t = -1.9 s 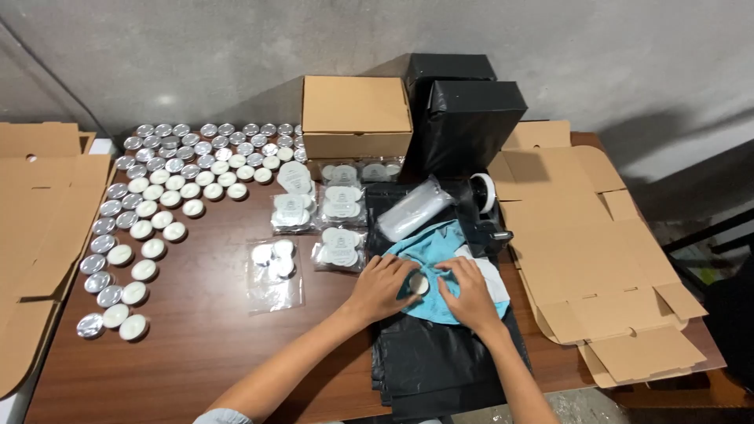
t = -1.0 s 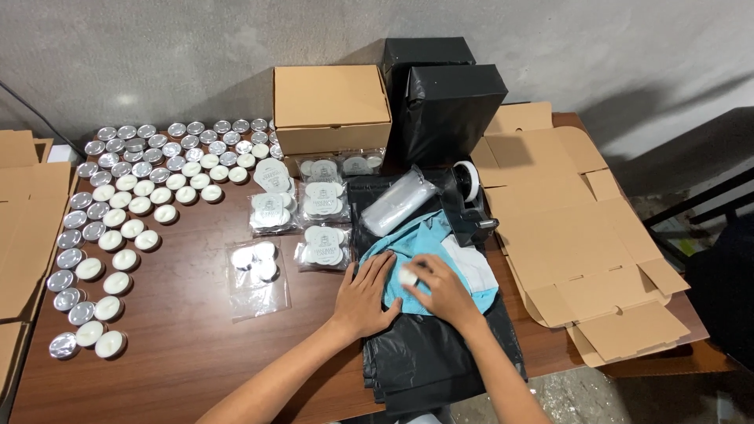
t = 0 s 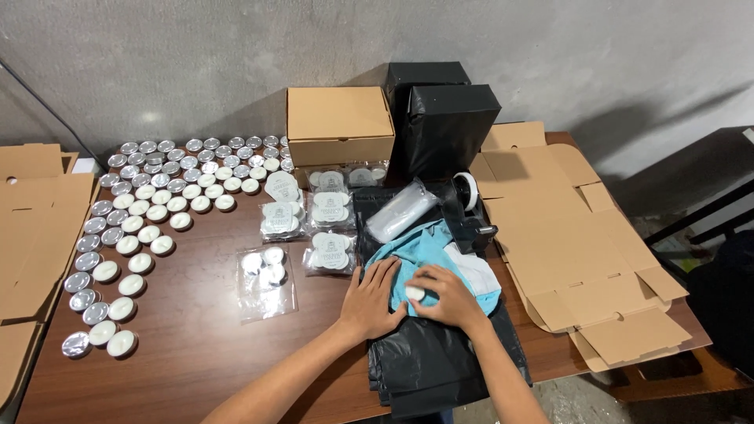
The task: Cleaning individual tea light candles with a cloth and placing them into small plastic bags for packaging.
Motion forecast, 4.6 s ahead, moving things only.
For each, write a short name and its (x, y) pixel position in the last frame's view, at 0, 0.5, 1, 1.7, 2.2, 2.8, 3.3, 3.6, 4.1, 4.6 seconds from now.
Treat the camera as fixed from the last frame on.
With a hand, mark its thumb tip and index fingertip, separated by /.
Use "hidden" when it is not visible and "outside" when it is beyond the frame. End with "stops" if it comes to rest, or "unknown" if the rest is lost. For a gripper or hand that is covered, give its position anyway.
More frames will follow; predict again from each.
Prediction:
white tea light candle: (415, 293) (415, 291) (418, 295) (425, 276) (431, 269) (417, 287) (424, 283) (421, 282) (424, 280) (421, 286)
right hand: (409, 299)/(405, 284) (408, 300)/(404, 285) (412, 303)/(408, 291) (416, 283)/(417, 266) (425, 279)/(423, 261) (417, 297)/(406, 288) (417, 293)/(413, 274) (416, 294)/(415, 273) (421, 290)/(415, 272) (420, 297)/(421, 280)

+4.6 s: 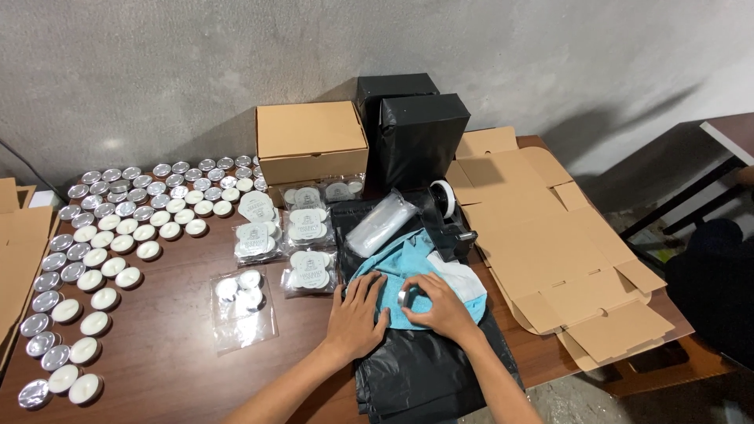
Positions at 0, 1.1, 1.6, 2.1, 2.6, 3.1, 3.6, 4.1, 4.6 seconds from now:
white tea light candle: (404, 298) (413, 288) (407, 298) (410, 290) (401, 301) (405, 300) (406, 300) (406, 293) (415, 285)
right hand: (404, 309)/(404, 292) (411, 298)/(408, 276) (402, 308)/(397, 286) (407, 302)/(405, 282) (398, 314)/(394, 294) (404, 309)/(404, 293) (405, 311)/(401, 294) (402, 303)/(402, 277) (414, 296)/(413, 271)

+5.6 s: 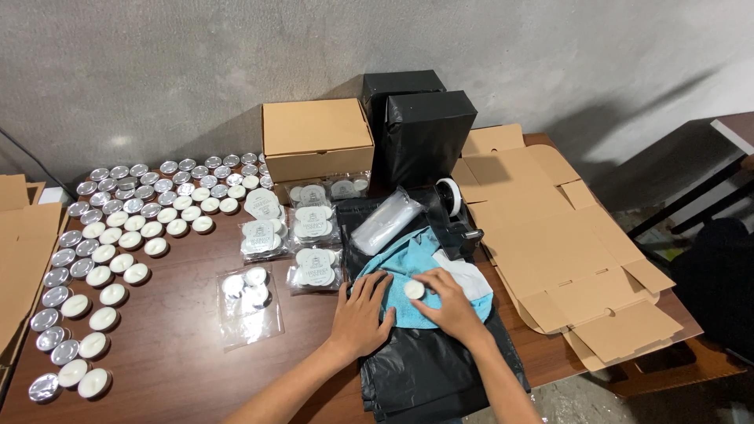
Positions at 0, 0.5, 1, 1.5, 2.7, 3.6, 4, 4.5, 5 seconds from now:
right hand: (411, 302)/(410, 277) (410, 301)/(409, 281) (409, 309)/(409, 302) (407, 305)/(408, 282) (414, 303)/(405, 284) (415, 306)/(410, 283) (410, 321)/(413, 295) (411, 312)/(413, 290) (411, 307)/(411, 285)

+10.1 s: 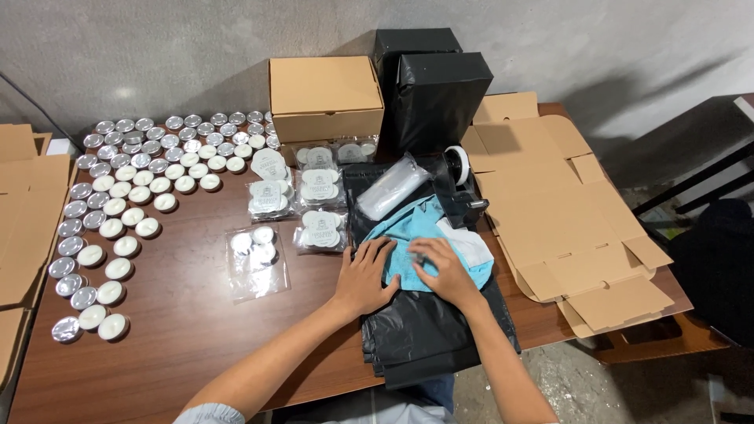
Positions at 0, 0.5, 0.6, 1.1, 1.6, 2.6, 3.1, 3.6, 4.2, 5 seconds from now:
white tea light candle: (417, 258) (414, 258) (422, 250) (411, 264) (410, 268) (415, 262) (420, 255) (419, 257) (416, 255) (337, 279)
left hand: (398, 275)/(395, 244) (398, 276)/(395, 245) (397, 276)/(394, 244) (397, 275)/(395, 244) (397, 275)/(395, 243) (398, 276)/(395, 244) (398, 277)/(395, 244) (397, 277)/(394, 245) (396, 275)/(393, 244) (255, 288)/(250, 285)
right hand: (414, 264)/(406, 248) (413, 269)/(408, 248) (421, 264)/(422, 235) (412, 272)/(408, 246) (404, 278)/(405, 260) (412, 271)/(411, 255) (422, 266)/(418, 241) (417, 265)/(414, 246) (410, 266)/(411, 246) (334, 293)/(330, 270)

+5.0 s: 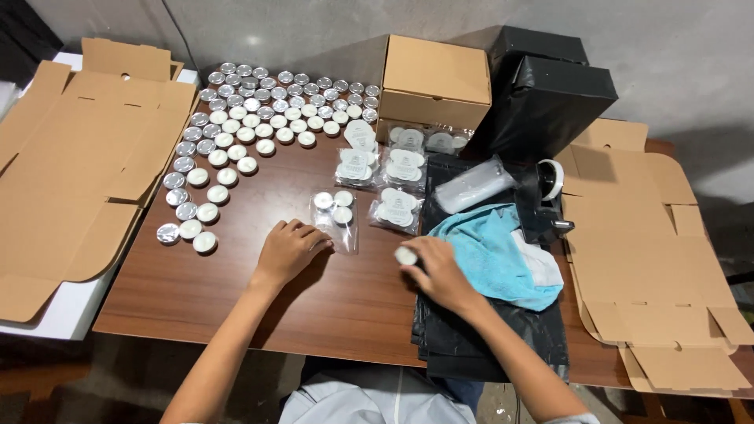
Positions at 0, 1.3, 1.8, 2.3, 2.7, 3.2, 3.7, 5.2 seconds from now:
white tea light candle: (406, 256) (322, 222) (319, 218) (322, 222) (321, 220) (321, 220) (321, 220) hidden
white printed paper label: (359, 134) (359, 134) (359, 134) (359, 134) (359, 134) (359, 134) (360, 132) (366, 221)
left hand: (326, 243)/(323, 240) (317, 246)/(317, 242) (320, 246)/(319, 242) (321, 247)/(320, 243) (320, 248)/(320, 244) (321, 253)/(321, 250) (321, 252)/(321, 249) (348, 228)/(351, 228)
right hand: (400, 268)/(402, 246) (328, 263)/(328, 235) (317, 264)/(318, 227) (321, 273)/(322, 233) (321, 277)/(322, 241) (370, 134)/(369, 139) (372, 128)/(372, 131) (371, 233)/(364, 219)

